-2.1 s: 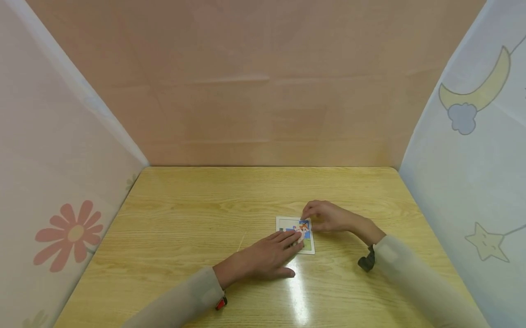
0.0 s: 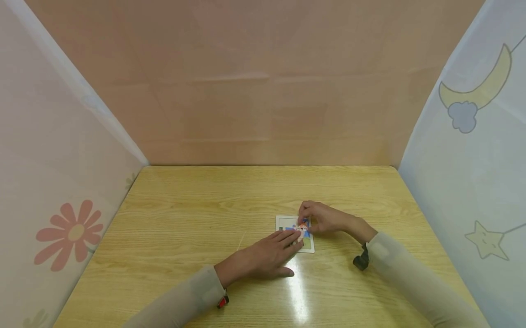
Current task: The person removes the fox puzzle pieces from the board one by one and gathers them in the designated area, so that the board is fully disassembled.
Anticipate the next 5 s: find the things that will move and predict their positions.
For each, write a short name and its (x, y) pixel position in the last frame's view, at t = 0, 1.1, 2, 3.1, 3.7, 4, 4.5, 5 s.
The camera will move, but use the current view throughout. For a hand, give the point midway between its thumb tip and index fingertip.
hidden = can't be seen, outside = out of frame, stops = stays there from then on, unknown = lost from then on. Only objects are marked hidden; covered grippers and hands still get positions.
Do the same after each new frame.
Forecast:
fox head puzzle piece: (303, 224) (304, 224) (309, 222) (330, 219) (343, 218) (349, 218) (358, 218) (365, 220)
right hand: (308, 231) (308, 228) (314, 224) (333, 221) (349, 218) (355, 218) (364, 219) (371, 220)

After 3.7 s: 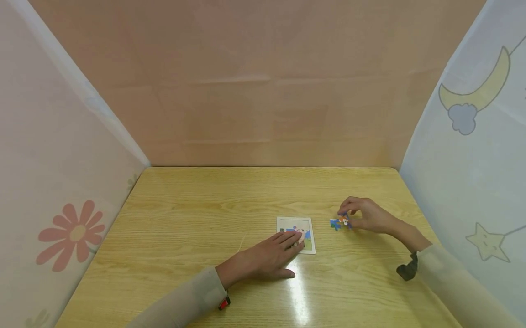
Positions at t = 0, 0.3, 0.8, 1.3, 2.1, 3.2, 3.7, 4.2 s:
fox head puzzle piece: (344, 220) (350, 219) (358, 219) (365, 221) stops
right hand: (349, 220) (355, 220) (364, 220) (371, 222) (377, 226) (369, 223) (352, 219) (330, 221)

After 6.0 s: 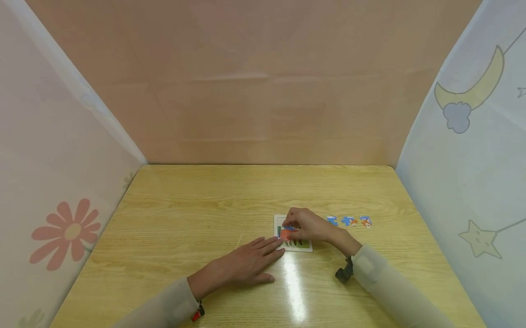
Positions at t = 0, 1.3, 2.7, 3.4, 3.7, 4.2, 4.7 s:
green and orange puzzle piece: (284, 231) (284, 232) (283, 232) (283, 232) (283, 232) (292, 230) (301, 231)
right hand: (288, 234) (289, 236) (289, 236) (288, 235) (289, 234) (296, 234) (307, 236)

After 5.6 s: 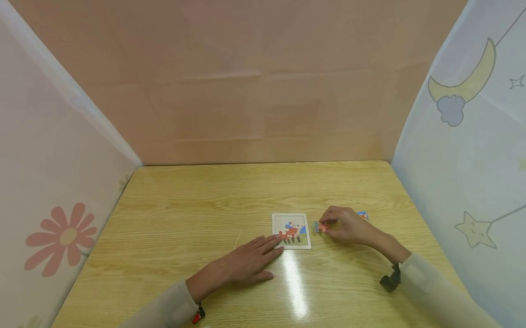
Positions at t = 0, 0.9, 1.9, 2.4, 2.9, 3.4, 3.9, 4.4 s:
green and orange puzzle piece: (321, 227) (332, 233) stops
right hand: (328, 230) (339, 236) (340, 237) (332, 230) (318, 226) (307, 226) (300, 228) (297, 230)

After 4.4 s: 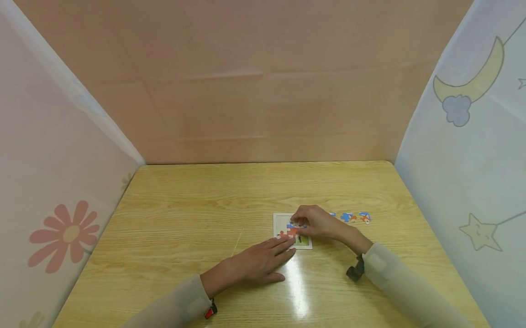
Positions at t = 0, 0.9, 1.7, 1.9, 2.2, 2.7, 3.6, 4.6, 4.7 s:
blue and orange fox body puzzle piece: (293, 230) (293, 230) (292, 229) (292, 229) (291, 229) (290, 228) (300, 224) (326, 225) (329, 225)
right hand: (298, 230) (298, 231) (298, 230) (298, 230) (297, 230) (296, 228) (306, 222) (334, 224) (337, 224)

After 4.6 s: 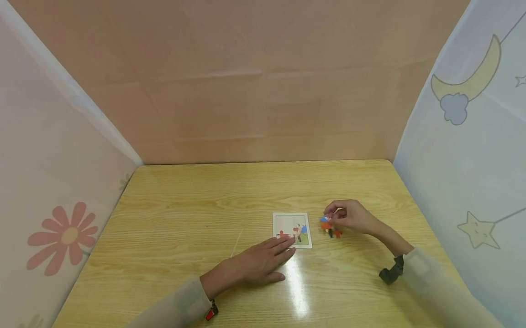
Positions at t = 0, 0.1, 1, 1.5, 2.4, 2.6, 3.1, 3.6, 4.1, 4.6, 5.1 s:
blue and orange fox body puzzle piece: (325, 224) (328, 224) (348, 228) (352, 231) (353, 232) (353, 233) (353, 236) (353, 236) (353, 236) hidden hidden
right hand: (333, 223) (336, 223) (356, 226) (359, 228) (361, 230) (360, 229) (344, 225) (325, 223) (312, 225) (307, 229) (306, 231)

